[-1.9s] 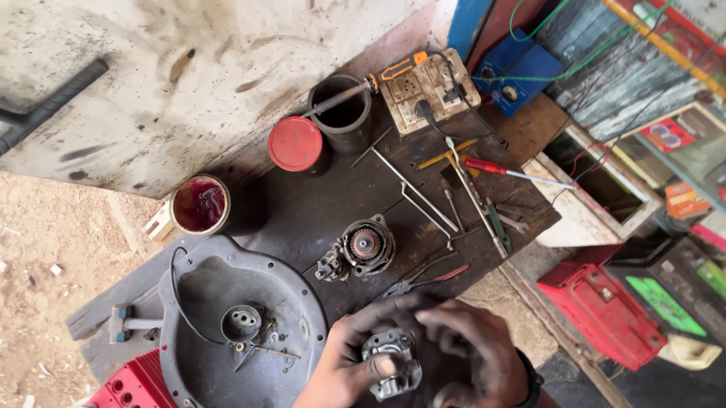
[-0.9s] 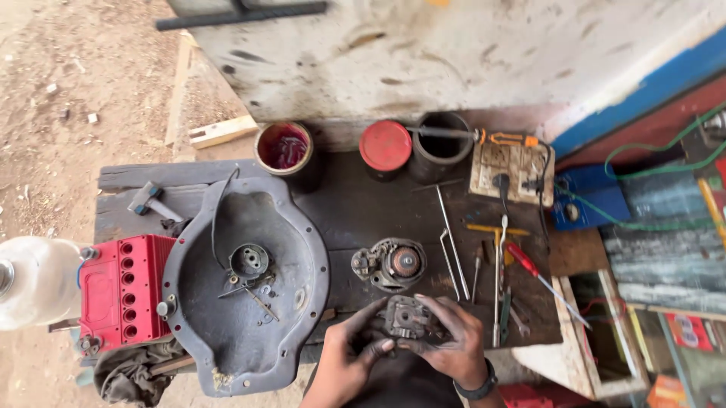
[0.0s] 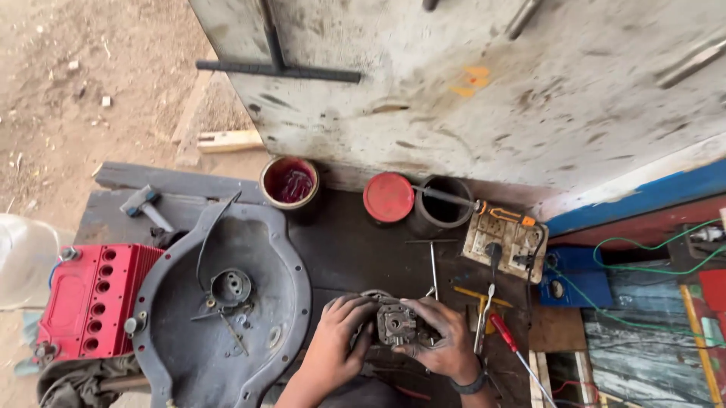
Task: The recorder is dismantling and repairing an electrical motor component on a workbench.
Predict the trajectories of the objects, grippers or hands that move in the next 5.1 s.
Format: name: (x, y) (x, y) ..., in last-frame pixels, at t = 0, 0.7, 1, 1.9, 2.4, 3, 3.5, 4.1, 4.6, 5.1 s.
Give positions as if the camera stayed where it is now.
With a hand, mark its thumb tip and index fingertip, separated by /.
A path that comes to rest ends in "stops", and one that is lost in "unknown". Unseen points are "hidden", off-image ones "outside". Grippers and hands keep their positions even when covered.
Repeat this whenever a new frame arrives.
metal motor brush holder plate: (397, 324) (396, 325) (396, 327) (394, 328) (393, 327) (397, 327) (400, 327) (396, 328) (400, 332) (409, 346)
left hand: (368, 330)/(374, 304) (371, 344)/(377, 309) (374, 338)/(378, 308) (369, 321)/(366, 303) (367, 304)/(371, 300) (383, 322)/(377, 304) (381, 324)/(380, 301) (383, 321)/(379, 304) (384, 322)/(382, 308) (375, 358)/(388, 341)
right hand: (393, 354)/(404, 299) (384, 350)/(412, 308) (389, 353)/(418, 322) (381, 347)/(410, 306) (380, 347)/(405, 305) (376, 334)/(417, 320) (385, 346)/(413, 315) (379, 346)/(410, 318) (385, 355)/(413, 313) (414, 348)/(420, 324)

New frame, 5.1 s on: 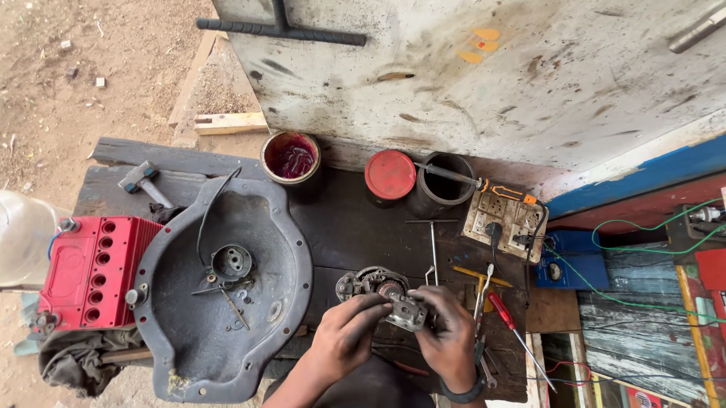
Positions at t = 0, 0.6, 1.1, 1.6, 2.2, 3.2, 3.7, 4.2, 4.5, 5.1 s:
metal motor brush holder plate: (406, 312) (399, 301) (393, 295) (395, 291) (394, 288) (396, 290) (403, 285) (406, 295) (409, 297) (402, 302)
left hand: (372, 322)/(386, 304) (371, 323)/(382, 299) (384, 319)/(378, 289) (388, 316)/(380, 286) (380, 322)/(380, 273) (375, 320)/(380, 274) (380, 299)/(390, 272) (382, 302)/(398, 284) (384, 312)/(396, 282) (402, 336)/(395, 289)
right hand: (410, 316)/(417, 293) (398, 325)/(412, 281) (395, 318)/(402, 274) (402, 313)/(399, 271) (402, 308)/(398, 266) (404, 314)/(399, 268) (408, 284)/(401, 270) (418, 288)/(411, 276) (424, 315)/(413, 280) (414, 305)/(408, 282)

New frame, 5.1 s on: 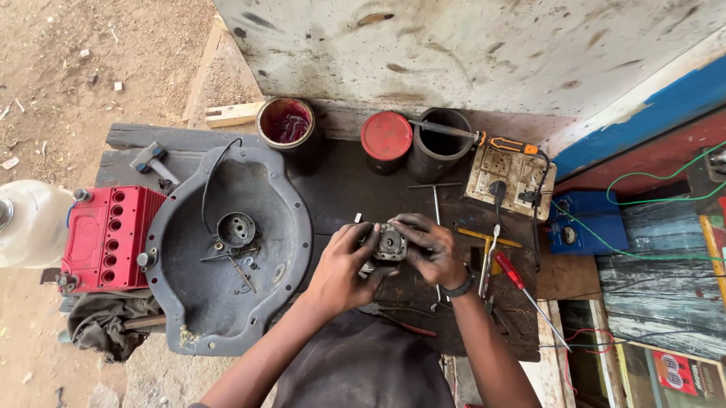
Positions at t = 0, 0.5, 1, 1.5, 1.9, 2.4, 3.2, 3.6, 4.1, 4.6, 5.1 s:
metal motor brush holder plate: (389, 243) (391, 235) (385, 235) (381, 228) (339, 278) (284, 290) (123, 297) (97, 307) (73, 292) (101, 270) (92, 264)
thin metal rod tool: hidden hidden hidden (427, 244) (380, 309) (304, 325) (248, 272) (230, 255) (173, 273) (154, 284) (130, 298)
left hand: (388, 273)/(380, 227) (361, 261)/(378, 218) (374, 257)/(366, 225) (366, 252)/(356, 222) (339, 305)/(324, 253) (275, 292)/(289, 275) (85, 294)/(134, 271) (58, 305)/(113, 278) (59, 285)/(91, 266) (73, 245)/(95, 243) (65, 257)/(96, 224)
right hand: (403, 249)/(395, 224) (401, 231)/(398, 220) (397, 235)/(397, 225) (406, 234)/(403, 231) (369, 282)/(358, 277) (287, 305)/(279, 298) (221, 264)/(223, 255) (241, 259)/(239, 250) (180, 274)/(185, 259) (122, 289)/(122, 276) (102, 291)/(105, 279)

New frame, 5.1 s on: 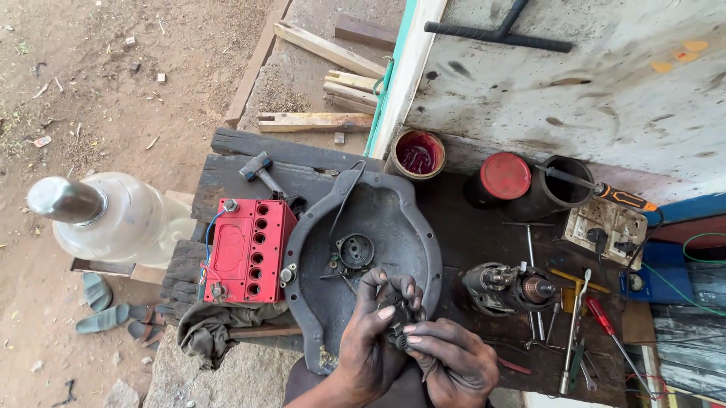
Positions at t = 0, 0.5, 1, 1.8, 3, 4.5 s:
metal motor brush holder plate: (398, 318) (406, 323) (421, 329) (467, 311) (473, 357) (466, 354)
thin metal rod tool: (412, 351) (435, 381) (448, 379) (488, 359) hidden (436, 373)
left hand: (385, 312)/(387, 275) (399, 339)/(397, 264) (404, 291)/(444, 304) (460, 284)/(468, 297) (501, 339)/(492, 337) (434, 346)/(446, 343)
right hand: (404, 345)/(415, 335) (416, 349)/(421, 341) (447, 345)/(452, 345) (501, 397)/(503, 373) outside/(461, 396) (426, 377)/(427, 365)

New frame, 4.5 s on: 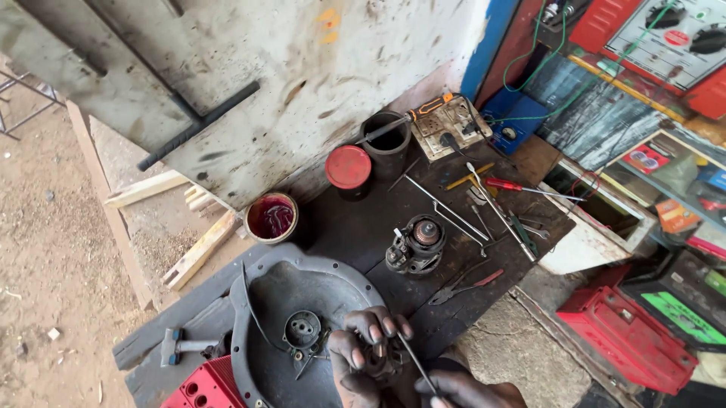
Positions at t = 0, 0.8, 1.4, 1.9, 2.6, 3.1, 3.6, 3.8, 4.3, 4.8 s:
metal motor brush holder plate: (380, 358) (398, 334) (399, 329) (404, 325) stops
thin metal rod tool: (417, 365) (425, 354) (432, 343) (449, 355) hidden hidden hidden hidden hidden hidden
left hand: (346, 380)/(363, 362) (355, 298)/(396, 288) (362, 293)/(401, 283) (376, 286)/(408, 284) stops
right hand: (413, 376)/(406, 366) (430, 362)/(429, 327) (439, 350)/(442, 327) (454, 342)/(417, 329) (428, 342)/(420, 323) (432, 341)/(423, 325) (435, 346)/(425, 319) (428, 358)/(421, 319) (426, 353)/(422, 319) (435, 335)/(416, 319)

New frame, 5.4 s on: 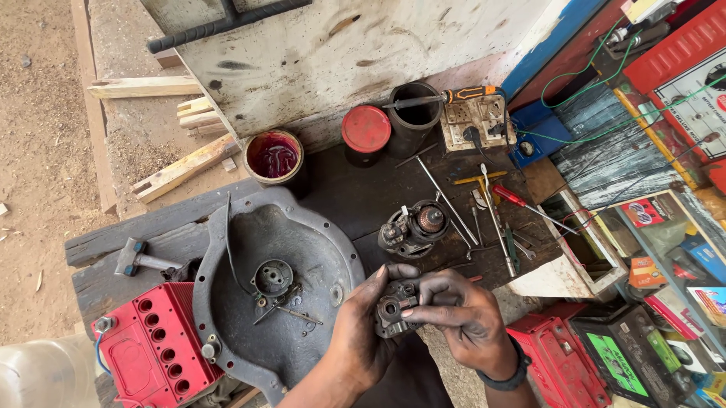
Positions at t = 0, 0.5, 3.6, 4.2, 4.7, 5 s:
metal motor brush holder plate: (396, 309) (394, 317) hidden (380, 317) (384, 333) (391, 329)
right hand: (431, 315)/(408, 315) (430, 322)/(406, 321) (401, 396)/(407, 373) (386, 356)/(396, 330) (397, 361)/(404, 337) (411, 364)/(412, 343)

